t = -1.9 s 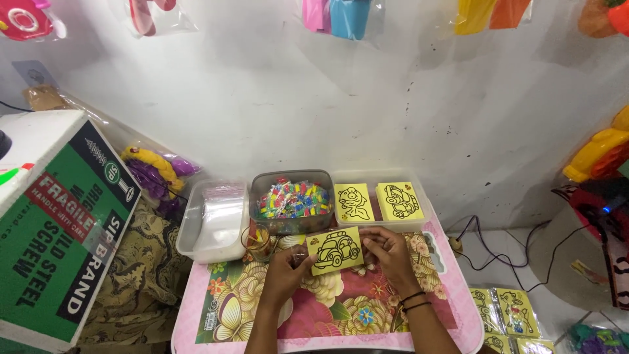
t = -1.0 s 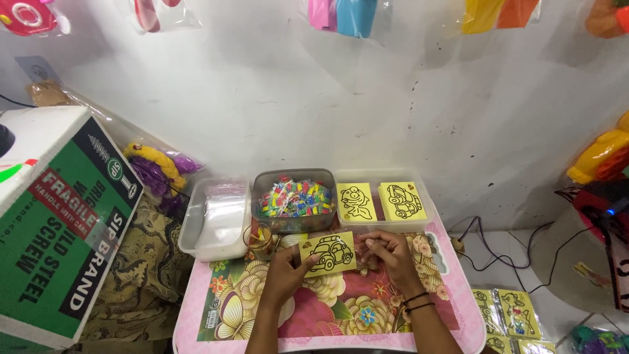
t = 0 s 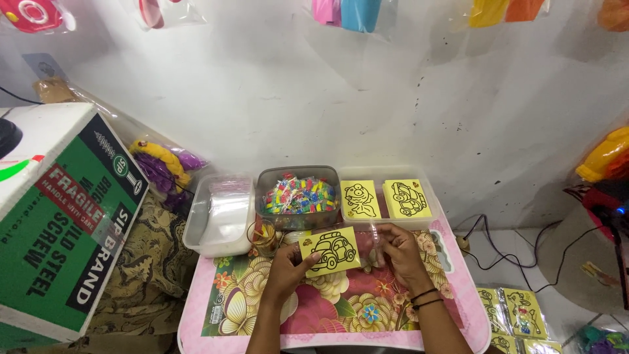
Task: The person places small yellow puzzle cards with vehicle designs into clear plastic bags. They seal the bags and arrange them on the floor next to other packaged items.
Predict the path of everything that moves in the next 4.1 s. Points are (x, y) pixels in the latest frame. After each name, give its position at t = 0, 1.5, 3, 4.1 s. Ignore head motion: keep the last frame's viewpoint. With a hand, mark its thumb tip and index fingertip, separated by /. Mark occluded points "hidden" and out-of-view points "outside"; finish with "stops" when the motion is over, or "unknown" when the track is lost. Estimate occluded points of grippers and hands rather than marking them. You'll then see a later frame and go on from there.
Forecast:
right hand: (376, 240)/(372, 230) (370, 242)/(359, 242) (376, 252)/(364, 248) (365, 249)/(363, 251)

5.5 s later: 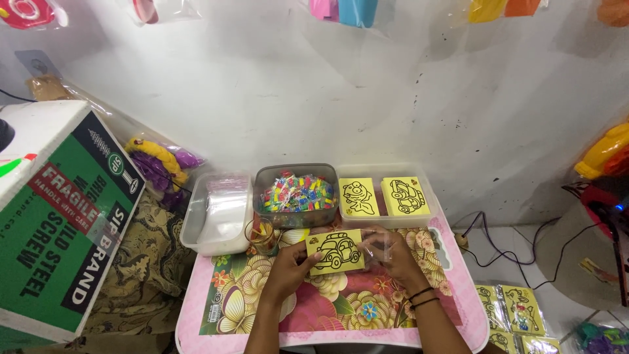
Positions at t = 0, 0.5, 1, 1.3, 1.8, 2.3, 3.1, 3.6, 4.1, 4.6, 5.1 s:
clear plastic bag: (355, 250) (353, 250) (354, 248) (354, 246) (353, 246) (352, 245) (349, 241) (349, 246) (346, 248) stops
left hand: (320, 257)/(323, 252) (320, 256)/(324, 254) (319, 254)/(323, 254) (317, 252)/(321, 250) stops
right hand: (361, 250)/(358, 248) (360, 249)/(357, 248) (372, 236)/(361, 227) (388, 226)/(371, 227) (378, 232)/(363, 225) (380, 233)/(366, 222) (368, 239)/(356, 233) (380, 231)/(369, 228) (360, 194)/(355, 204) (275, 195)/(288, 206) (272, 199)/(283, 206)

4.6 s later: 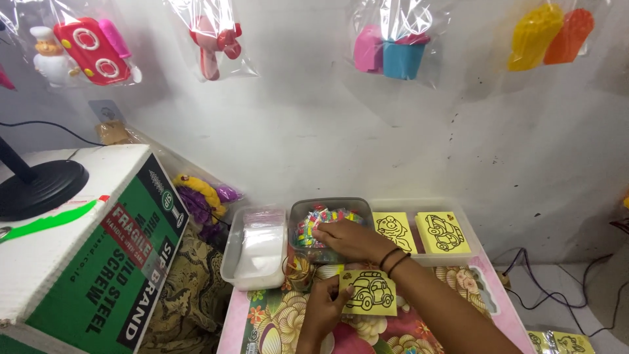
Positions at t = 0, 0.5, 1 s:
right hand: (317, 233)/(328, 243) (312, 236)/(322, 243) (313, 230)/(317, 237)

